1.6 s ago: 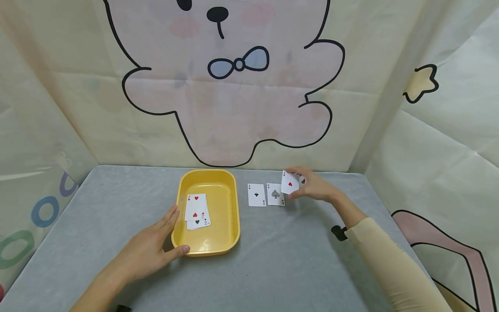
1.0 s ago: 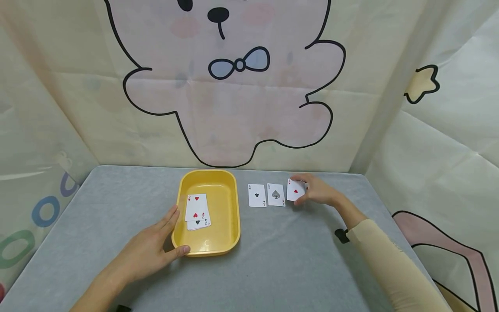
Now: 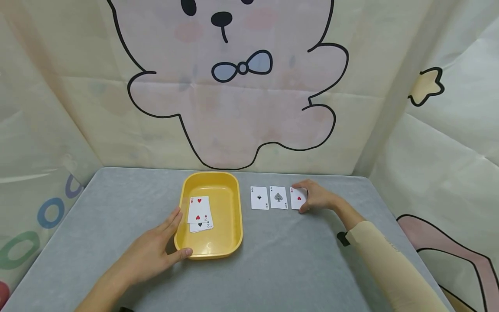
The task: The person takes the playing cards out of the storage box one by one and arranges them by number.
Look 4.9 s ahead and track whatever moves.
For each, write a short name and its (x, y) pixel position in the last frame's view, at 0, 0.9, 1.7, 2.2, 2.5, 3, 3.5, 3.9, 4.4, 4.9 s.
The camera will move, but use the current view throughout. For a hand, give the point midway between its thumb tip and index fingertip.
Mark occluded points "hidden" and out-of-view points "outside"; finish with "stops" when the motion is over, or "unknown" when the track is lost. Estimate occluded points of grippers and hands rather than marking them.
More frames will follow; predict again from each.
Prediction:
right hand: (299, 200) (298, 188) (279, 176) (254, 178) (236, 181) (212, 188) (198, 197) (196, 206) (196, 212) (197, 212)

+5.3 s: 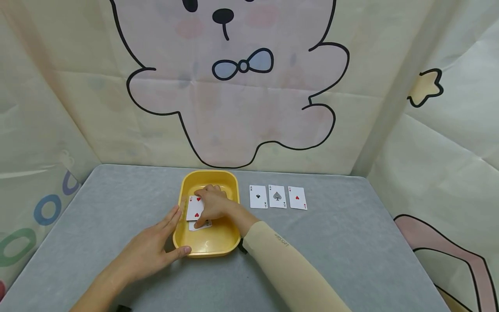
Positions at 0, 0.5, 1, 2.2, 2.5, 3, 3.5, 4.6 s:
two of hearts card: (197, 207) (198, 208) (198, 208) (203, 202) (210, 202) (227, 203) (244, 206) (263, 222)
right hand: (196, 211) (197, 211) (196, 212) (199, 206) (205, 206) (222, 207) (240, 208) (262, 226)

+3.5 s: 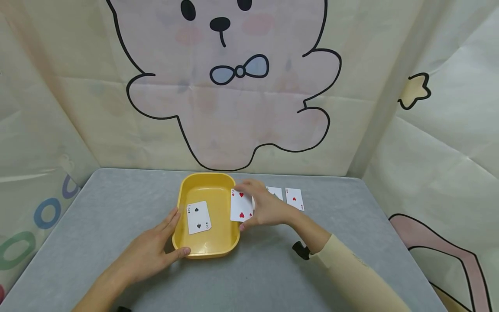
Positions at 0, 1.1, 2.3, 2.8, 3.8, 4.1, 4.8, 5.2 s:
two of hearts card: (242, 205) (261, 222) stops
right hand: (238, 209) (259, 226) (257, 231) (258, 230) (251, 202) (241, 199) (219, 201) (208, 203)

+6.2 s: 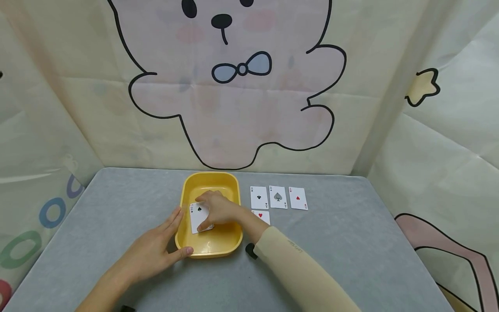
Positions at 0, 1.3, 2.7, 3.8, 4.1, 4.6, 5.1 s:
two of spades card: (201, 217) (202, 217) (213, 206) (244, 200) (251, 202) (263, 209) (278, 218)
right hand: (198, 217) (198, 220) (209, 207) (241, 201) (247, 203) (261, 210) (277, 220)

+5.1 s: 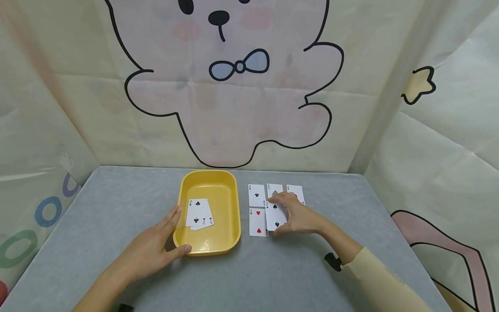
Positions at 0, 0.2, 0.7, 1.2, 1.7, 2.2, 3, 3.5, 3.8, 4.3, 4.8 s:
right hand: (275, 218) (278, 221) (280, 225) (279, 225) (279, 224) (281, 213) (257, 196) (233, 193) (221, 193) (205, 196) (193, 203)

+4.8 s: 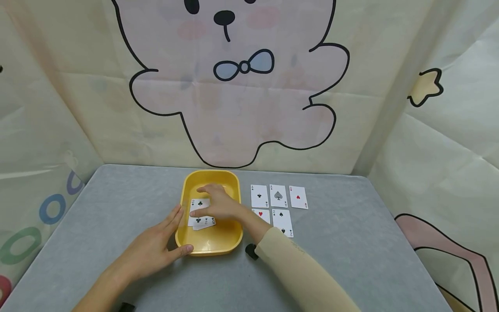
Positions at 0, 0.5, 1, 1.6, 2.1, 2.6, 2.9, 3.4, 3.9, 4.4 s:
right hand: (195, 203) (194, 211) (196, 215) (195, 216) (194, 217) (196, 217) (195, 217) (195, 215) (198, 209) (201, 206)

